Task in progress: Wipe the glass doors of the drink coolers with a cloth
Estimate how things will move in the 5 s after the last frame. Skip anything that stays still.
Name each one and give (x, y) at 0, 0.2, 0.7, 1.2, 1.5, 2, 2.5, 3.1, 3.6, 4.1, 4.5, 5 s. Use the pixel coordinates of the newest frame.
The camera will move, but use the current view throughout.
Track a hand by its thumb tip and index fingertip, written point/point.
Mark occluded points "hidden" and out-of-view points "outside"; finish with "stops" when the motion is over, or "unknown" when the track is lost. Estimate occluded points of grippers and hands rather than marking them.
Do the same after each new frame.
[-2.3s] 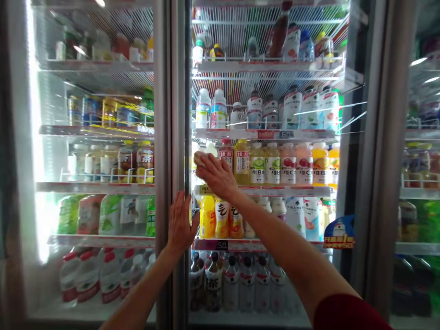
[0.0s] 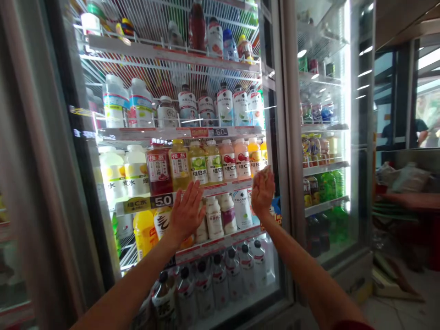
small off-white cloth: (265, 175) (254, 193) (276, 212) (273, 239) (219, 253) (228, 236) (214, 225) (164, 285) (122, 281) (159, 216) (189, 210) (209, 193)
left hand: (203, 205)/(205, 187) (206, 211)/(205, 192) (211, 238)/(213, 221) (206, 264)/(209, 246) (195, 276)/(197, 256) (167, 286)/(166, 267) (155, 294)/(151, 275) (137, 305)/(128, 284) (123, 325)/(109, 305) (126, 304)/(111, 284) (148, 264)/(137, 246) (165, 236)/(161, 218)
right hand: (256, 188)/(259, 176) (253, 205)/(252, 194) (263, 226)/(266, 214) (258, 246)/(264, 233) (224, 261)/(219, 250) (220, 254)/(217, 242) (206, 251)/(201, 240) (176, 285)/(161, 283) (137, 294)/(119, 292) (162, 248)/(149, 240) (190, 235)/(181, 227) (206, 217)/(200, 207)

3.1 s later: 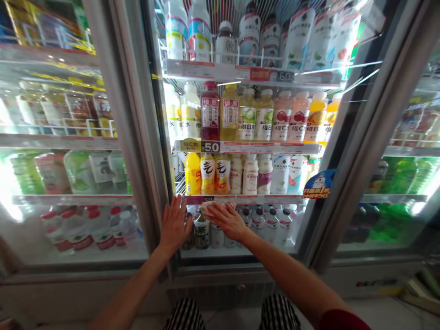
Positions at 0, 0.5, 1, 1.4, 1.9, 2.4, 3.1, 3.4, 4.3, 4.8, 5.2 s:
small off-white cloth: (210, 210) (182, 196) (211, 155) (238, 156) (262, 143) (315, 150) (316, 127) (285, 111) (281, 74) (293, 115) (261, 89)
left hand: (190, 216)/(186, 199) (183, 223)/(175, 207) (185, 211)/(178, 193) (201, 190)/(196, 171) (215, 172)/(216, 155) (222, 166)/(224, 147) (215, 148)/(214, 126) (206, 123)/(198, 97) (239, 114)/(241, 82) (287, 109)/(296, 89) (258, 102)/(261, 85)
right hand: (218, 213)/(208, 207) (192, 208)/(180, 202) (211, 182)/(203, 172) (236, 178)/(229, 169) (253, 166)/(250, 154) (298, 161)/(306, 146) (306, 141)/(309, 125) (291, 124)/(289, 109) (277, 97)/(284, 75) (282, 126)/(283, 113) (299, 121)/(307, 103)

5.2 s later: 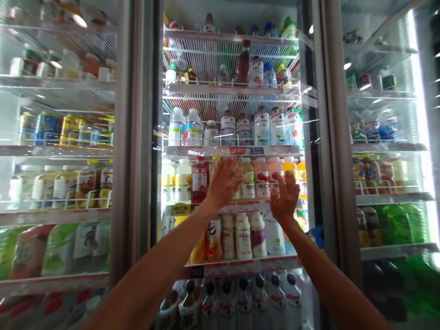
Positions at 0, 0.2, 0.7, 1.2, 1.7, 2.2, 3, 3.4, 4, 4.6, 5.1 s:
small off-white cloth: (236, 170) (177, 145) (189, 149) (208, 172) (215, 193) (203, 198) (219, 188) (226, 195) (204, 166) (258, 147) (265, 176)
left hand: (235, 179)/(235, 167) (199, 156)/(192, 143) (199, 166)/(200, 153) (206, 185)/(210, 173) (208, 195)/(218, 187) (199, 207)/(208, 198) (210, 195)/(220, 189) (221, 201)/(228, 189) (197, 174)/(197, 155) (193, 175)/(184, 156) (210, 186)/(205, 166)
right hand: (271, 190)/(274, 177) (262, 191)/(267, 175) (258, 193)/(265, 177) (259, 194)/(263, 179) (259, 195)/(263, 180) (259, 195)/(263, 180) (261, 196)/(263, 181) (261, 196)/(263, 181) (199, 180)/(199, 163) (255, 161)/(256, 147) (272, 188)/(270, 175)

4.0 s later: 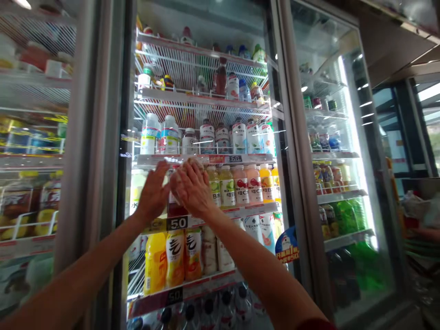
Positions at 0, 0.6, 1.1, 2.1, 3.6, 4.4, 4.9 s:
small off-white cloth: (183, 176) (236, 156) (244, 182) (272, 217) (220, 284) (145, 313) outside
left hand: (175, 185)/(175, 165) (170, 185)/(160, 165) (189, 196)/(183, 176) (210, 241)/(210, 221) (181, 322)/(182, 298) outside outside
right hand: (177, 191)/(176, 173) (234, 169)/(235, 156) (251, 194)/(248, 181) (261, 231)/(262, 216) (221, 306)/(218, 288) (159, 329)/(141, 326) outside

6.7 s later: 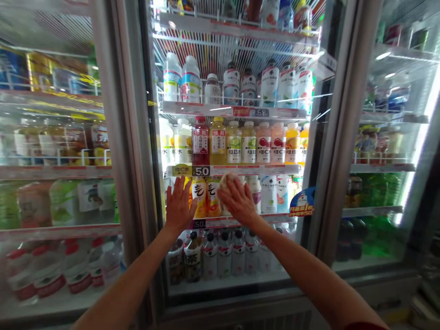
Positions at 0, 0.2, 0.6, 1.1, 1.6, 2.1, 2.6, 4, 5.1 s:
small off-white cloth: (227, 184) (245, 182) (272, 175) (285, 182) (274, 168) (301, 139) (282, 125) (204, 135) (196, 88)
right hand: (227, 201)/(221, 192) (239, 200)/(234, 191) (259, 193)/(256, 181) (280, 190)/(283, 177) (276, 175)/(275, 163) (280, 154)/(281, 140) (264, 136)/(270, 120) (247, 147)/(240, 136) (253, 144)/(251, 130)

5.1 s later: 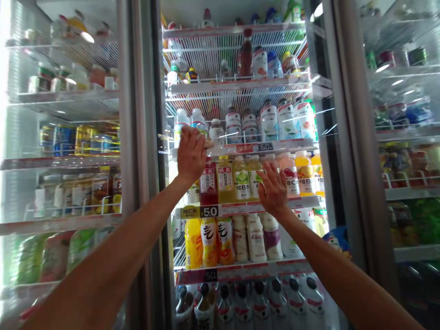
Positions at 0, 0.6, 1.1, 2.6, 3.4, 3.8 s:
small off-white cloth: (199, 140) (245, 170) (220, 143) (196, 172) (337, 163) (311, 182)
left hand: (211, 156)/(214, 142) (235, 174)/(247, 165) (223, 161)/(229, 150) (189, 186)/(178, 160) (196, 190)/(186, 171) (210, 215)/(200, 195)
right hand: (261, 184)/(257, 170) (270, 185)/(267, 170) (276, 185)/(274, 171) (195, 180)/(194, 167) (316, 168)/(320, 155) (293, 197)/(293, 183)

